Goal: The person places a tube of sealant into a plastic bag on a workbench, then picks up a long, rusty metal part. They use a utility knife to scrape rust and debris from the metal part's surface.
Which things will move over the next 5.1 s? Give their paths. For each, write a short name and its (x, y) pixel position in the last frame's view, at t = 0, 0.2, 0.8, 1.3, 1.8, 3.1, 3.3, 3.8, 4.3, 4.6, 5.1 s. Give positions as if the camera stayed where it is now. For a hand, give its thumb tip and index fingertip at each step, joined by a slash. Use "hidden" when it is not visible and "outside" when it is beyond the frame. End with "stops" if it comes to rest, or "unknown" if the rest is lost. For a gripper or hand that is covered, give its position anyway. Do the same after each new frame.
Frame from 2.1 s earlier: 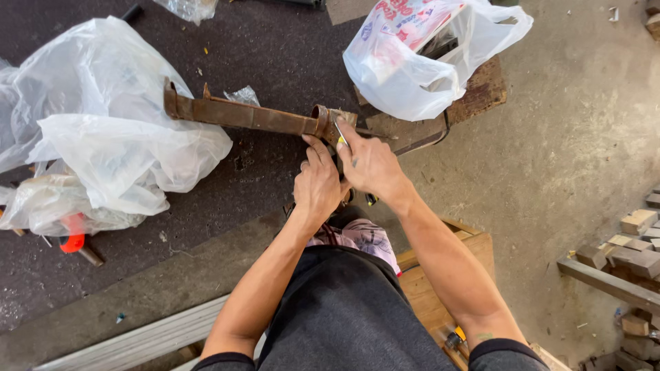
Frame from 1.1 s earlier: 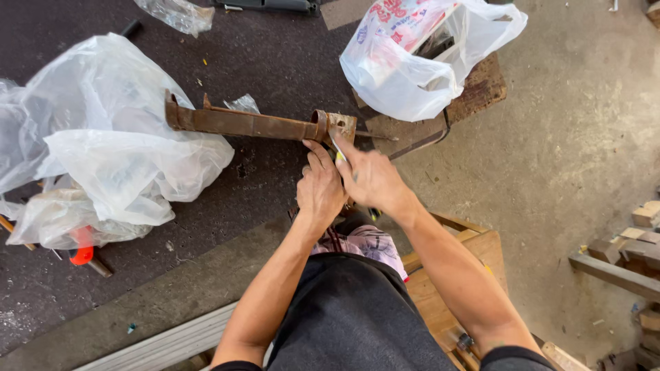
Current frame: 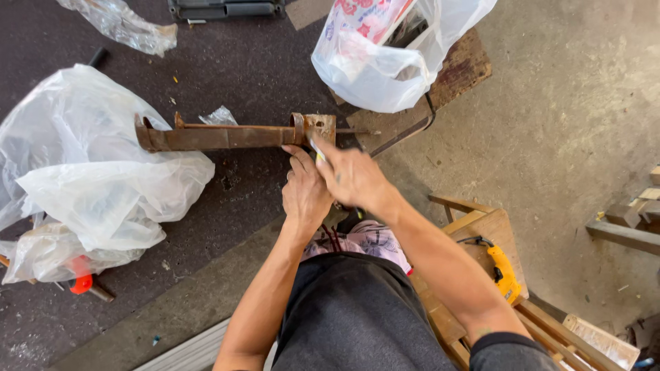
rusty metal caulking gun: (265, 136) (264, 137) (267, 135) (270, 134) (270, 132) (273, 130) (274, 130) (274, 130) (277, 137) (280, 134) (288, 122)
yellow and black utility knife: (332, 173) (333, 181) (337, 164) (335, 168) (335, 162) (338, 178) (338, 178) (336, 177) (350, 195) (371, 176) (369, 183)
left hand: (337, 174)/(284, 144) (334, 174)/(283, 144) (344, 179)/(287, 144) (340, 172)/(288, 142) (340, 169)/(289, 140) (332, 175)/(291, 136) (331, 177)/(294, 137) (334, 173)/(292, 135) (285, 167)/(262, 115) (269, 148)/(283, 112) (319, 223)/(274, 165)
right hand: (322, 161)/(318, 133) (318, 165)/(312, 130) (327, 155)/(320, 128) (328, 158)/(325, 132) (327, 151)/(327, 127) (329, 167)/(324, 137) (326, 167)/(323, 136) (327, 166)/(323, 134) (341, 187)/(346, 151) (369, 180)/(353, 151) (356, 179)/(340, 152)

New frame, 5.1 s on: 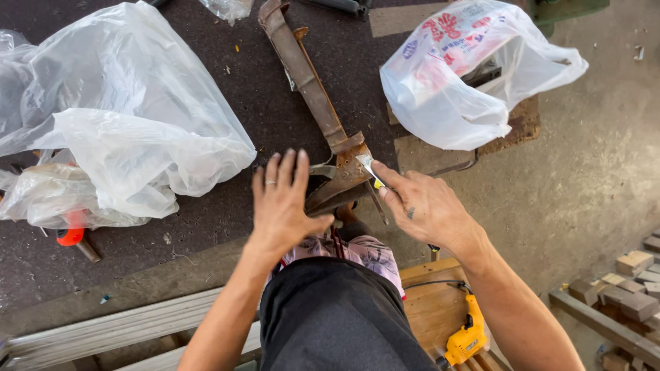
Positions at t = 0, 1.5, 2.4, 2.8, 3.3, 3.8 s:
rusty metal caulking gun: (325, 115) (337, 111) (339, 110) (341, 113) (338, 111) (333, 110)
yellow and black utility knife: (394, 201) (405, 187) (405, 180) (407, 189) (401, 181) (397, 182)
left hand: (325, 224)/(298, 153) (337, 200)/(324, 159) (338, 198)/(325, 157) (339, 200)/(325, 159) (336, 198)/(322, 157) (334, 196)/(319, 156)
right hand: (383, 193)/(373, 161) (392, 180)/(377, 158) (395, 174)/(379, 151) (397, 185)/(384, 161) (391, 173)/(377, 152) (384, 174)/(373, 149)

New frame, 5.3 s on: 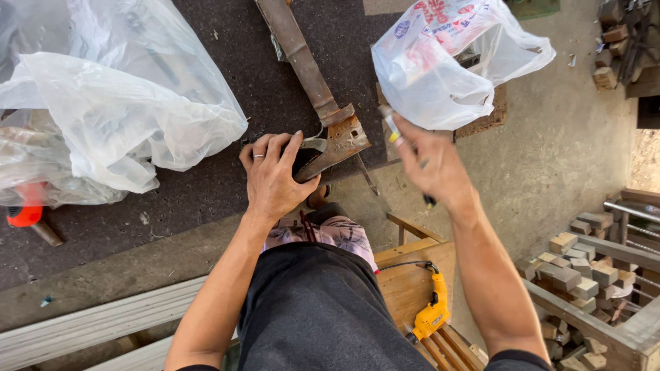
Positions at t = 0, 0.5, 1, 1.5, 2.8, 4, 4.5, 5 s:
rusty metal caulking gun: (316, 88) (315, 85) (315, 81) (312, 82) (312, 80) (312, 80) (310, 78) (305, 98)
yellow and black utility knife: (406, 155) (378, 186) (381, 176) (382, 175) (362, 177) (368, 172) (369, 168) (424, 178)
left hand: (316, 177)/(300, 136) (321, 175)/(303, 133) (319, 172)/(303, 130) (316, 173)/(300, 131) (319, 171)/(300, 129) (318, 169)/(299, 129) (318, 169)/(299, 128) (313, 192)/(291, 147)
right hand: (399, 146)/(392, 121) (372, 177)/(366, 151) (371, 166)/(357, 143) (371, 168)/(356, 146) (355, 163)/(348, 134) (355, 160)/(342, 137) (357, 158)/(347, 136) (412, 162)/(417, 127)

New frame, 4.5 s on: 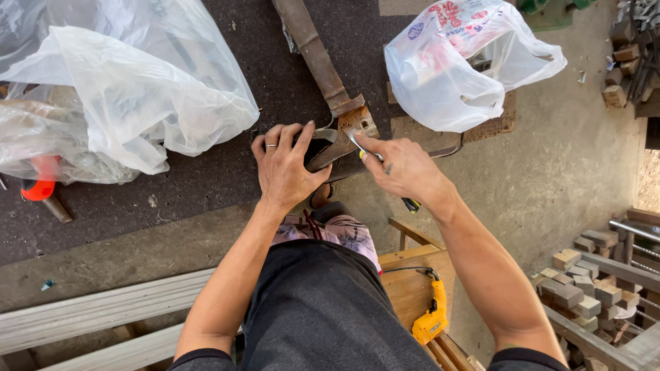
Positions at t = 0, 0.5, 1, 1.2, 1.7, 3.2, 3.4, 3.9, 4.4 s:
rusty metal caulking gun: (326, 76) (321, 96) (293, 136) (299, 155) (302, 148) (304, 135) stops
yellow and black utility knife: (378, 168) (434, 181) (383, 242) (373, 234) (371, 228) (369, 211) (368, 205) (366, 205) (369, 201)
left hand: (328, 167)/(312, 125) (322, 189)/(303, 143) (323, 224)/(296, 180) (345, 235)/(316, 184) (346, 225)/(321, 171) (340, 210)/(317, 156) stops
right hand: (368, 158)/(359, 135) (423, 164)/(429, 130) (374, 247)/(381, 204) (363, 232)/(370, 194) (365, 215)/(373, 183) (365, 196)/(371, 162) stops

